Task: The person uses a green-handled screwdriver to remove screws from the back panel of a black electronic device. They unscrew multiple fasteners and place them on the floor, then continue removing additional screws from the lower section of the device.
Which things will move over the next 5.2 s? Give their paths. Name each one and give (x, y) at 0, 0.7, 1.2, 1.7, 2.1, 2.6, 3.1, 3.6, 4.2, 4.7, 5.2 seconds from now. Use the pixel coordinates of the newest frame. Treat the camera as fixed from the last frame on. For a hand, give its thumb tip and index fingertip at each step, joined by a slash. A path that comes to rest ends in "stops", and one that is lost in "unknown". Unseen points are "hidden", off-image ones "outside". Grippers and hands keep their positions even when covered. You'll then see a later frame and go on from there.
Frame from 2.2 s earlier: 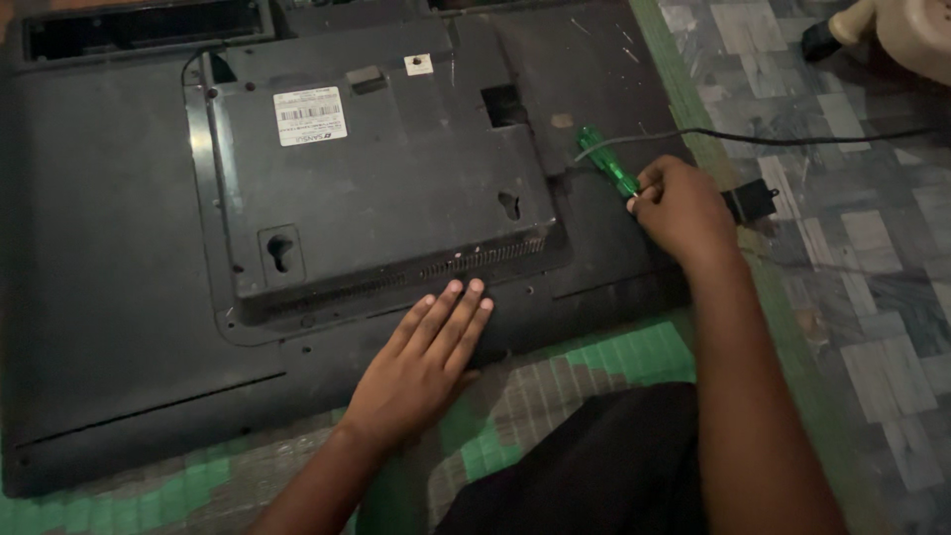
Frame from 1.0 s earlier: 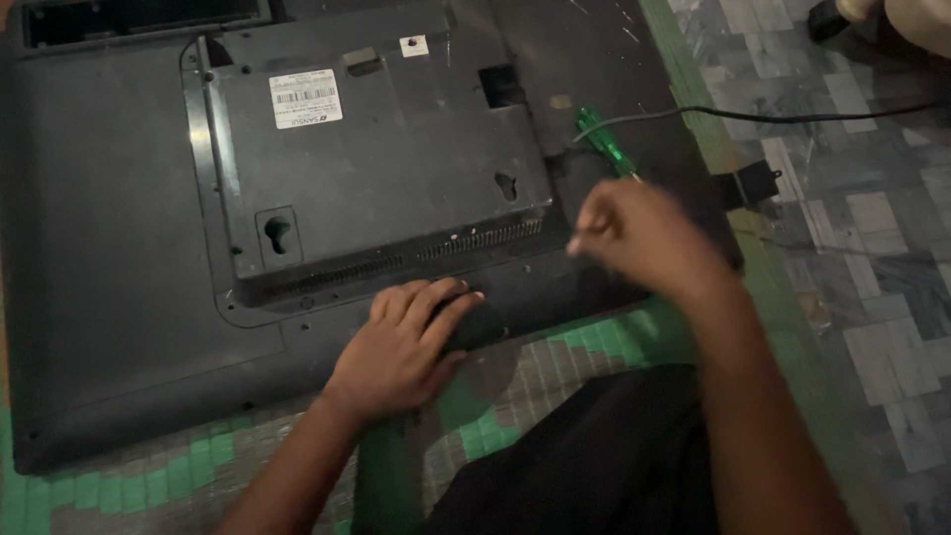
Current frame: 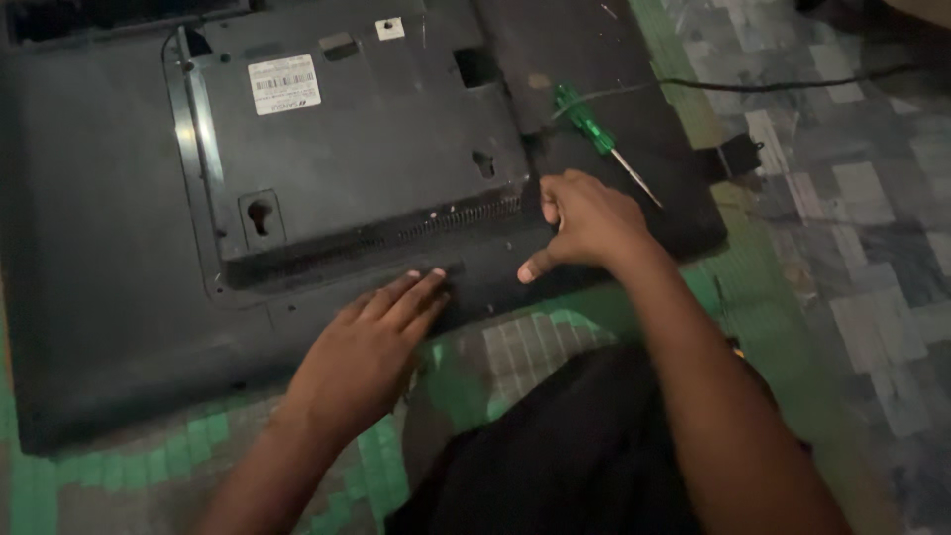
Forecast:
small metal screw: hidden hidden hidden (371, 375) (441, 316) (535, 238) (509, 243) (503, 247) stops
left hand: (410, 366)/(439, 298) (336, 349)/(395, 313) (346, 347)/(378, 310) (363, 349)/(383, 317) (353, 337)/(389, 310) (387, 377)/(408, 297) (400, 377)/(407, 298) (401, 374)/(408, 303) (398, 371)/(403, 301) (405, 372)/(403, 305) (407, 373)/(402, 301)
right hand: (529, 286)/(562, 222) (482, 291)/(492, 282) (403, 403)/(394, 393) (396, 396)/(383, 395) (479, 305)/(473, 295) (536, 247)/(532, 230) (512, 250)/(507, 236) (508, 253)/(500, 240) (505, 259)/(500, 243) (507, 259)/(499, 242) (500, 254)/(501, 243)

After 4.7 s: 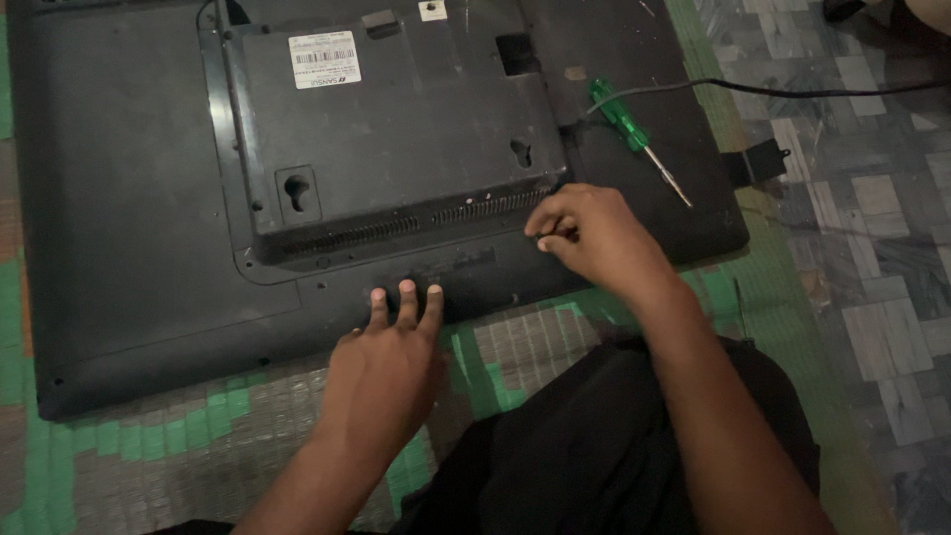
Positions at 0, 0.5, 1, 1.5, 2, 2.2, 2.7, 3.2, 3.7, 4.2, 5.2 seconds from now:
green-handled screwdriver: (632, 132) (632, 132) (632, 132) (632, 132) (632, 132) (632, 132) (636, 158) (710, 132) (760, 171) (642, 191) (628, 194)
left hand: (436, 358)/(434, 292) (438, 359)/(434, 287) (440, 359)/(436, 292) (439, 359)/(437, 287) (436, 359)/(434, 290) (440, 360)/(434, 291) (430, 351)/(433, 288) (419, 325)/(432, 292) (407, 317)/(416, 288) (401, 319)/(409, 302) (402, 317)/(411, 298)
right hand: (540, 249)/(532, 232) (534, 244)/(535, 233) (535, 243)/(535, 230) (539, 246)/(533, 229) (643, 158)/(650, 136) (619, 159)/(648, 116) (622, 177)/(647, 152) (699, 135)/(689, 142) (720, 187)/(747, 158) (611, 205)/(629, 178) (597, 208)/(608, 184)

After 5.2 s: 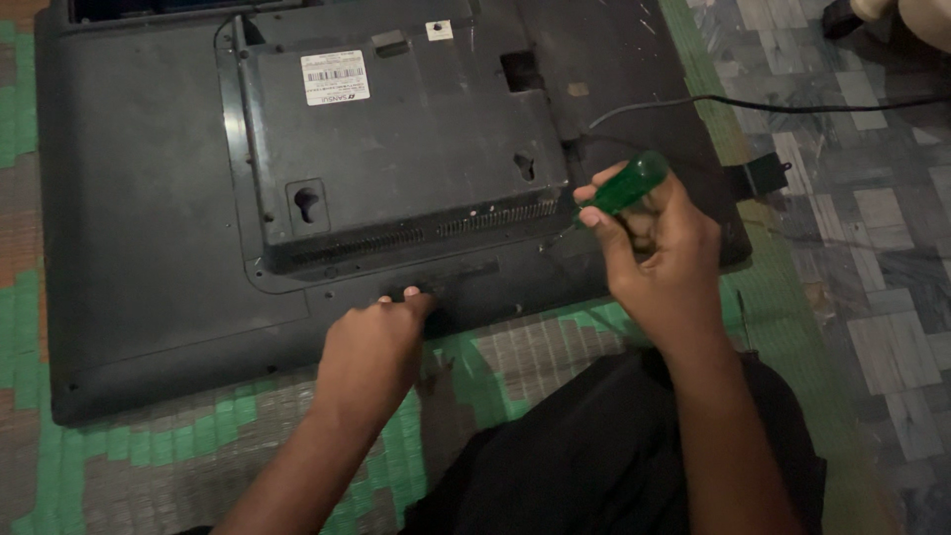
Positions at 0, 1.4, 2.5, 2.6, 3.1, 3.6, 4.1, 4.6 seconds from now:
green-handled screwdriver: (614, 195) (610, 190) (603, 190) (602, 190) (594, 194) (600, 185) (612, 191) (611, 192)
right hand: (587, 209)/(597, 186) (585, 205)/(599, 177) (575, 204)/(587, 184) (574, 205)/(586, 186) (568, 208)/(578, 188) (571, 208)/(586, 181) (591, 204)/(608, 176) (586, 204)/(601, 178)

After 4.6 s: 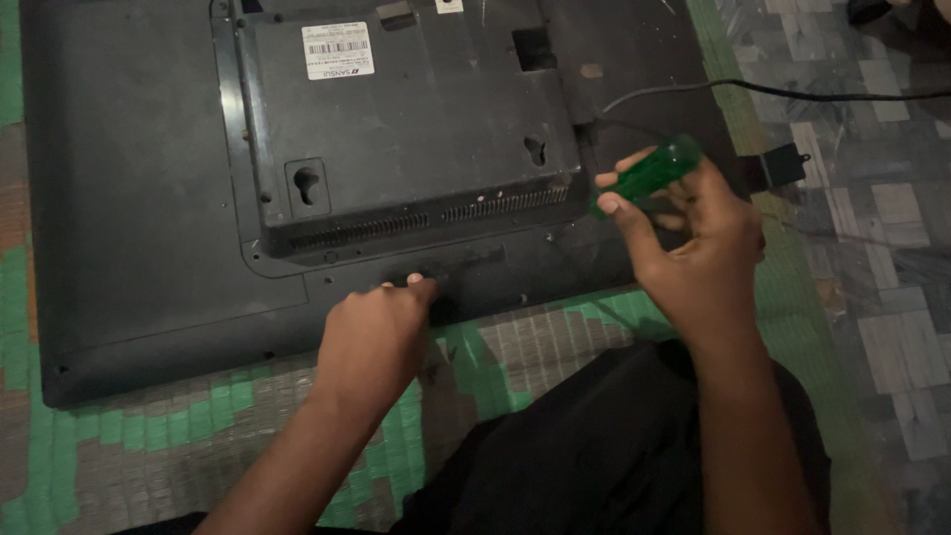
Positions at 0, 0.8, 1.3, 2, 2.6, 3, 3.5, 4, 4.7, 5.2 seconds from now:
green-handled screwdriver: (637, 183) (616, 184) (618, 183) (613, 183) (603, 180) (611, 171) (629, 167) (620, 185) (612, 197) (626, 187)
left hand: (405, 303)/(417, 279) (413, 314)/(420, 285) (417, 315)/(421, 299) (486, 260)/(499, 240) (619, 224)/(579, 143) (664, 178)/(650, 130) (635, 184)/(674, 124) (636, 209)/(661, 129) (657, 214)/(662, 142) (620, 205)/(667, 137)
right hand: (606, 195)/(624, 168) (582, 201)/(600, 180) (583, 197)/(602, 180) (578, 203)/(597, 180) (572, 204)/(601, 182) (591, 199)/(621, 135) (584, 199)/(609, 186) (594, 216)/(598, 156) (578, 171)/(615, 171) (597, 222)/(592, 180)

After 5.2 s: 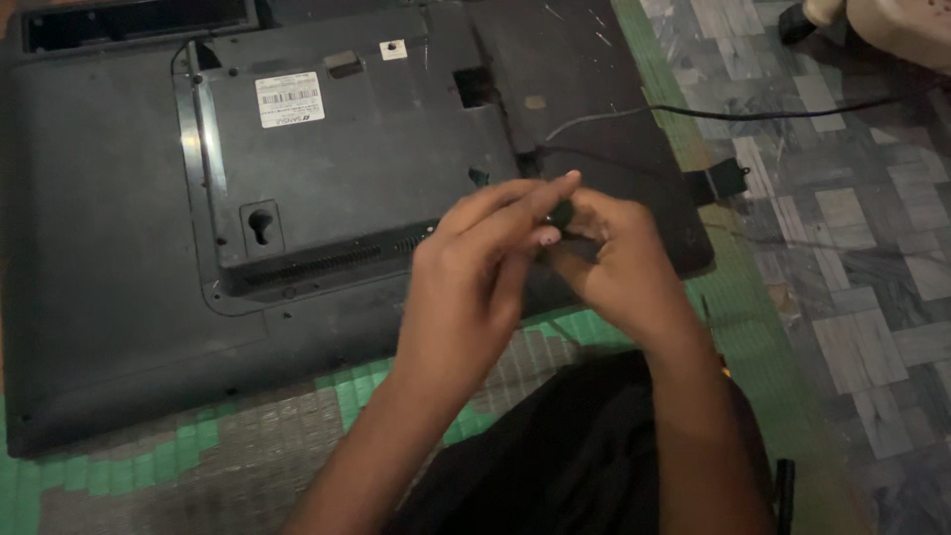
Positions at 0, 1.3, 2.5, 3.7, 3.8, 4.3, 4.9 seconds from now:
green-handled screwdriver: (554, 215) (546, 231) (522, 215) (538, 227) (536, 221) stops
left hand: (543, 234)/(574, 172) (577, 246)/(565, 216) (536, 229)/(562, 189) (563, 240)/(575, 198) (548, 232)/(560, 188) (534, 231)/(569, 192) (555, 237)/(567, 196)
right hand: (538, 247)/(530, 208) (519, 212)/(567, 216) (520, 222)/(534, 196) (529, 227)/(542, 203) (535, 256)/(529, 204) (528, 235)/(536, 188) (521, 230)/(537, 189)

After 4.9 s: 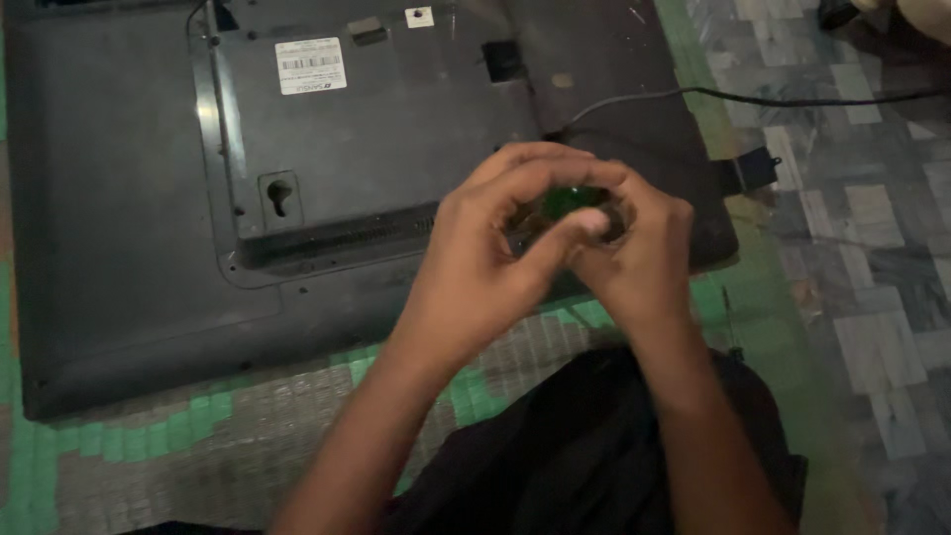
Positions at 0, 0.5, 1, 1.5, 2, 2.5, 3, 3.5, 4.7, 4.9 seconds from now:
green-handled screwdriver: (569, 202) (551, 207) (555, 197) (557, 192) (553, 194) (554, 196) (560, 205) (564, 196) (570, 184) (574, 178)
left hand: (592, 223)/(608, 179) (582, 216)/(594, 179) (569, 205)/(596, 177) (552, 201)/(588, 175) (552, 200)/(587, 176) (554, 207)/(583, 174) (565, 226)/(589, 188) (555, 207)/(587, 171) (590, 200)/(599, 151) (588, 197)/(603, 147)
right hand: (549, 214)/(569, 171) (559, 238)/(551, 182) (566, 212)/(566, 178) (550, 210)/(563, 198) (544, 210)/(566, 191) (543, 214)/(565, 191) (553, 228)/(558, 175) (542, 216)/(571, 175) (552, 199)/(572, 185) (552, 226)/(572, 172)

